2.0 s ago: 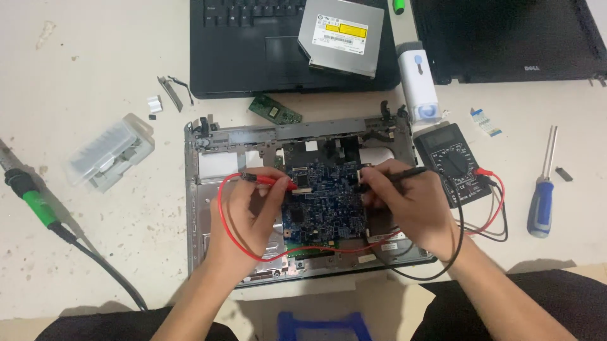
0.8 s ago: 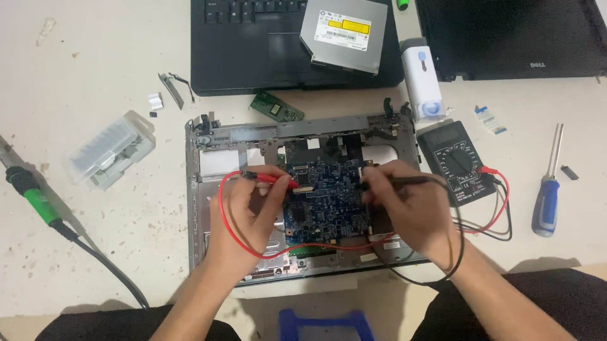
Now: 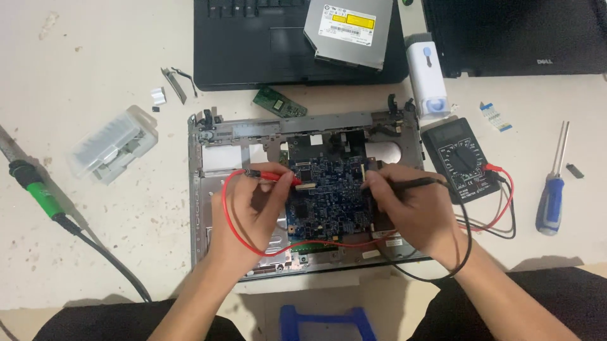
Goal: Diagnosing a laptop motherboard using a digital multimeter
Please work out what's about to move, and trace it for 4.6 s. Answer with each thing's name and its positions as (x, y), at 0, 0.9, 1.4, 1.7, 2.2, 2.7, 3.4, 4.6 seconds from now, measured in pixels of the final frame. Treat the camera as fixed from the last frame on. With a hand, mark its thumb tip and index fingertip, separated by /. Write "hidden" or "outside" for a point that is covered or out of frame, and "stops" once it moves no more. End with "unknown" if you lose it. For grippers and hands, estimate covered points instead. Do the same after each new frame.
red multimeter probe: (273, 176) (257, 206) (264, 208) (273, 209) (275, 211) (280, 215) (277, 210) (283, 196)
black multimeter probe: (400, 184) (355, 214) (359, 209) (359, 209) (360, 209) (363, 209) (362, 209) (391, 194)
left hand: (294, 180)/(292, 177) (270, 205)/(275, 216) (277, 206)/(289, 207) (286, 209)/(295, 208) (289, 212)/(297, 214) (293, 215)/(300, 214) (291, 210)/(297, 211) (294, 198)/(300, 206)
right hand: (368, 174)/(371, 196) (332, 215)/(322, 212) (336, 207)/(327, 205) (336, 208)/(328, 207) (337, 208)/(327, 207) (338, 208)/(330, 212) (337, 209)/(330, 213) (368, 186)/(359, 190)

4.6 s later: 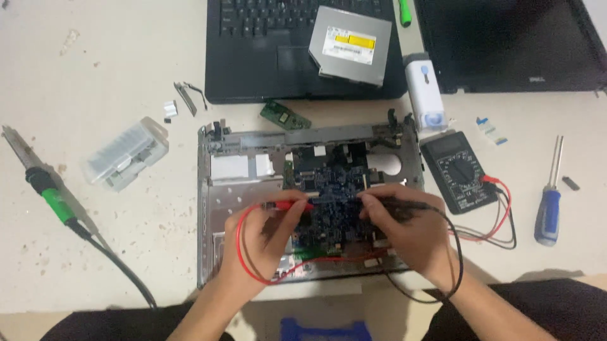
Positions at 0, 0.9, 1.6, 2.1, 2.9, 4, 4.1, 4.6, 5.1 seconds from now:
red multimeter probe: (287, 205) (300, 207) (303, 207) (308, 205) (303, 207) (302, 201) (299, 199) (298, 204) (309, 207)
black multimeter probe: (392, 204) (374, 210) stops
left hand: (299, 206)/(303, 215) (312, 208)/(314, 198) (313, 208)/(318, 204) (318, 207)/(323, 206) (312, 208)/(318, 205) (318, 205)/(318, 205) (313, 202)/(309, 208) (313, 205)/(313, 209) (322, 208)/(325, 212)
right hand: (369, 196)/(360, 200) (354, 205)/(343, 201) (355, 206)/(343, 204) (353, 202)/(342, 202) (357, 204)/(346, 206) (353, 197)/(343, 196) stops

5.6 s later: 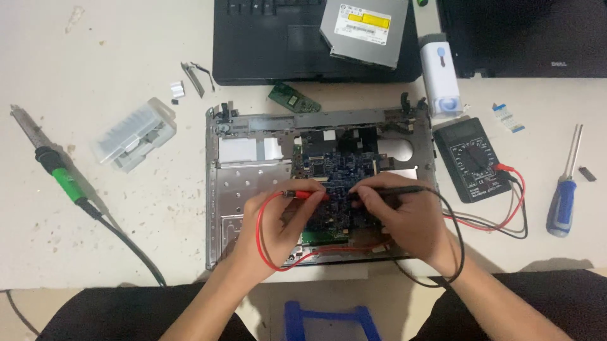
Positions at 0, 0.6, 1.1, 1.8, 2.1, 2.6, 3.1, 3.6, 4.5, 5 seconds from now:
left hand: (320, 196)/(322, 197) (318, 194)/(321, 191) (316, 189)/(321, 186) (312, 188)/(318, 184) (313, 188)/(320, 185) (316, 184)/(320, 183) (316, 189)/(321, 187) (313, 190)/(315, 186) (314, 192)/(317, 192) (319, 196)/(322, 196)
right hand: (359, 186)/(354, 186) (359, 182)/(351, 179) (362, 180)/(352, 177) (354, 186)/(348, 181) (360, 178)/(349, 175) (352, 184)/(345, 180) (358, 181)/(348, 177) (353, 189)/(348, 187) (353, 187)/(347, 184) (360, 185)/(352, 183)

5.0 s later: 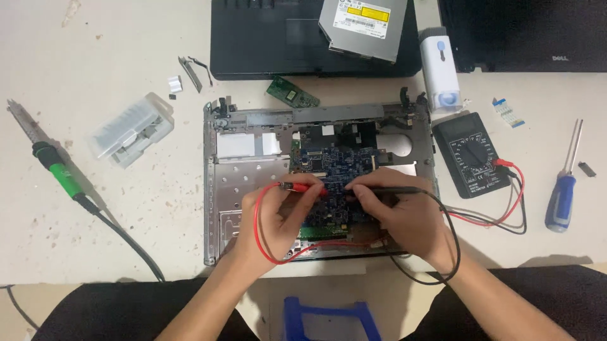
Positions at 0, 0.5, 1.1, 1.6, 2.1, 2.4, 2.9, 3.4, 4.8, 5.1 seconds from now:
black multimeter probe: (383, 190) (381, 191) (383, 192) (381, 194) (380, 194) (380, 195) (380, 196) (381, 195) (395, 188) (405, 182)
right hand: (358, 180)/(351, 178) (356, 181)/(348, 179) (354, 185)/(348, 183) (354, 187)/(344, 187) (351, 191)/(344, 189) (354, 190)/(346, 188) (349, 193)/(343, 191) (349, 192)/(345, 193) (367, 176)/(357, 181) (371, 172)/(364, 179)

